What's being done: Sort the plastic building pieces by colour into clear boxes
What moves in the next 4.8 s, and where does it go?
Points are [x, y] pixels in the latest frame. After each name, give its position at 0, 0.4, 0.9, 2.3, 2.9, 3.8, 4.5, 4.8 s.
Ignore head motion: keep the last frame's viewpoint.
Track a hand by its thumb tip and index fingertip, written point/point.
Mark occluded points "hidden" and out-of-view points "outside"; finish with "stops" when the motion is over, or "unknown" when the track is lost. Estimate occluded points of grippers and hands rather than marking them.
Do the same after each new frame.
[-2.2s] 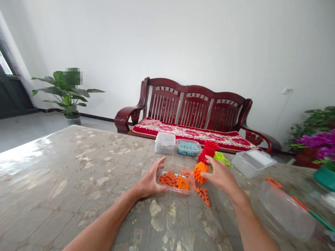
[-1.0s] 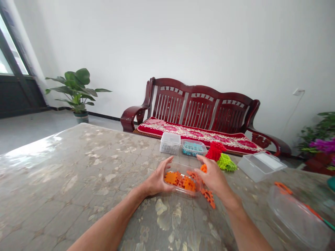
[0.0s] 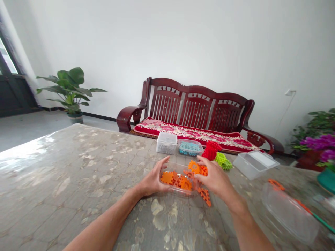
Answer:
clear box for orange pieces: [177, 179] [177, 179] [178, 180] [178, 180] [178, 180] [176, 179] [175, 178] [173, 173]
orange slotted square piece: [194, 167] [178, 181] [178, 181] [178, 181] hidden hidden hidden hidden
orange toothed piece: hidden hidden [203, 169] [204, 167] [179, 177] [179, 177] hidden hidden
orange triangular piece: [188, 173] [188, 173] [188, 173] [188, 173] [188, 173] [188, 173] [182, 164] [202, 167]
left hand: [173, 190]/[169, 158] [173, 191]/[168, 158] [173, 190]/[169, 158] [173, 190]/[169, 158] [173, 190]/[169, 158] [172, 189]/[167, 157] [173, 188]/[168, 156] [169, 184]/[163, 153]
right hand: [198, 175]/[197, 158] [195, 175]/[192, 162] [207, 174]/[204, 161] [207, 172]/[206, 159] [196, 172]/[192, 161] [197, 170]/[194, 163] [190, 165]/[186, 165] [210, 166]/[205, 165]

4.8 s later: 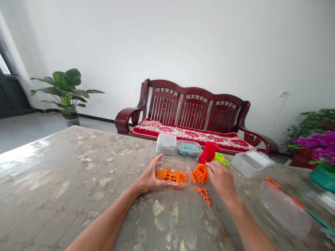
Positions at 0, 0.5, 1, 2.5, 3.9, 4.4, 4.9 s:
clear box for orange pieces: [173, 174] [163, 169] [161, 168] [167, 171] [169, 175] stops
orange triangular piece: [202, 167] [187, 172] [180, 181] [186, 193] [175, 175] [174, 169] [170, 172]
left hand: [169, 184]/[163, 155] [161, 176]/[153, 151] [159, 175]/[151, 150] [162, 181]/[157, 153] [167, 186]/[163, 155] stops
right hand: [208, 166]/[204, 165] [192, 182]/[185, 176] [186, 183]/[179, 178] [190, 199]/[184, 190] [179, 176]/[175, 167] [179, 174]/[173, 169] [175, 171]/[171, 174]

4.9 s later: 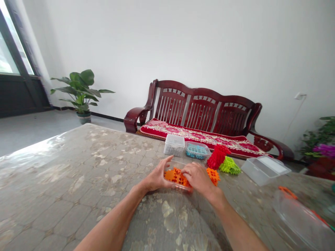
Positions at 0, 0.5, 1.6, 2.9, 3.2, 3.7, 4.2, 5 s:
clear box for orange pieces: [178, 176] [181, 176] [180, 178] [185, 179] [184, 179] [185, 179] [179, 173] [178, 174]
orange triangular piece: [214, 201] [214, 201] [214, 201] [214, 201] [214, 201] [214, 201] [212, 198] [195, 172]
orange toothed piece: hidden [210, 173] [182, 173] [184, 177] hidden hidden hidden hidden
orange square frame piece: hidden hidden hidden [211, 172] [192, 175] [185, 178] hidden hidden
right hand: [185, 173]/[180, 175] [212, 177]/[209, 163] [184, 179]/[180, 166] [213, 176]/[210, 166] [197, 184]/[190, 170] [211, 174]/[207, 166] [214, 196]/[209, 193] [201, 180]/[192, 171]

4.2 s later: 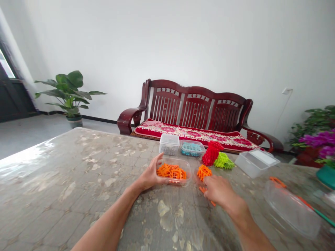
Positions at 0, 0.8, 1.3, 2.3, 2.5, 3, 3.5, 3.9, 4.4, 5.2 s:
orange triangular piece: [206, 194] [189, 169] [169, 174] hidden hidden hidden hidden hidden hidden hidden
orange square frame piece: hidden hidden hidden [204, 173] [205, 173] [200, 191] [200, 195] [191, 184] [196, 174] [181, 176]
left hand: [171, 181]/[163, 154] [172, 184]/[166, 154] [172, 186]/[166, 155] [173, 184]/[167, 155] [173, 184]/[166, 155] [172, 184]/[166, 156] [168, 179]/[161, 153] [168, 179]/[160, 153] [171, 185]/[165, 155] [174, 188]/[169, 157]
right hand: [209, 192]/[204, 189] [195, 177]/[187, 169] [175, 176]/[168, 179] [207, 176]/[205, 163] [208, 179]/[205, 167] [209, 169]/[203, 163] [202, 194]/[197, 189] [196, 189]/[189, 182] [198, 179]/[194, 169] [192, 171]/[187, 170]

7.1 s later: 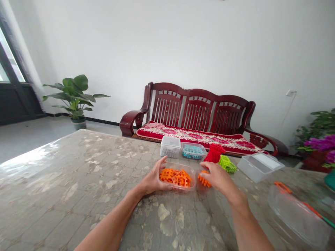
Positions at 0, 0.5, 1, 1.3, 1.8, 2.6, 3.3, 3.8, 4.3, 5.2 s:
orange square frame piece: [205, 177] [205, 176] [182, 172] [176, 175] [178, 177] hidden hidden hidden hidden hidden
orange square frame piece: hidden hidden hidden [208, 176] [205, 177] [199, 170] [183, 178] [182, 178] hidden hidden
orange solid square plate: hidden hidden hidden hidden hidden hidden hidden [205, 178] [204, 176] [178, 180]
right hand: [202, 174]/[199, 165] [209, 179]/[207, 174] [188, 178]/[181, 167] [183, 179]/[176, 177] [206, 176]/[204, 167] [202, 180]/[196, 165] [192, 182]/[183, 181] [209, 177]/[203, 169] [207, 181]/[205, 178] [186, 182]/[179, 176]

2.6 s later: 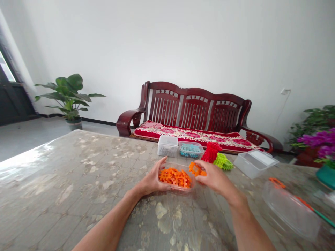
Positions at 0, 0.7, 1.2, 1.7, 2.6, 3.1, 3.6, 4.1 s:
orange square frame piece: [196, 169] [180, 177] [180, 176] hidden hidden hidden hidden hidden
orange solid square plate: hidden hidden [203, 176] [201, 174] [175, 179] stops
orange perforated square plate: hidden hidden hidden hidden hidden [207, 177] [202, 176] [197, 165]
right hand: [199, 178]/[193, 164] [190, 180]/[181, 179] [206, 175]/[201, 168] [205, 179]/[202, 176] [183, 181]/[177, 174] [180, 178]/[175, 179] [207, 182]/[205, 173] [197, 174]/[194, 162]

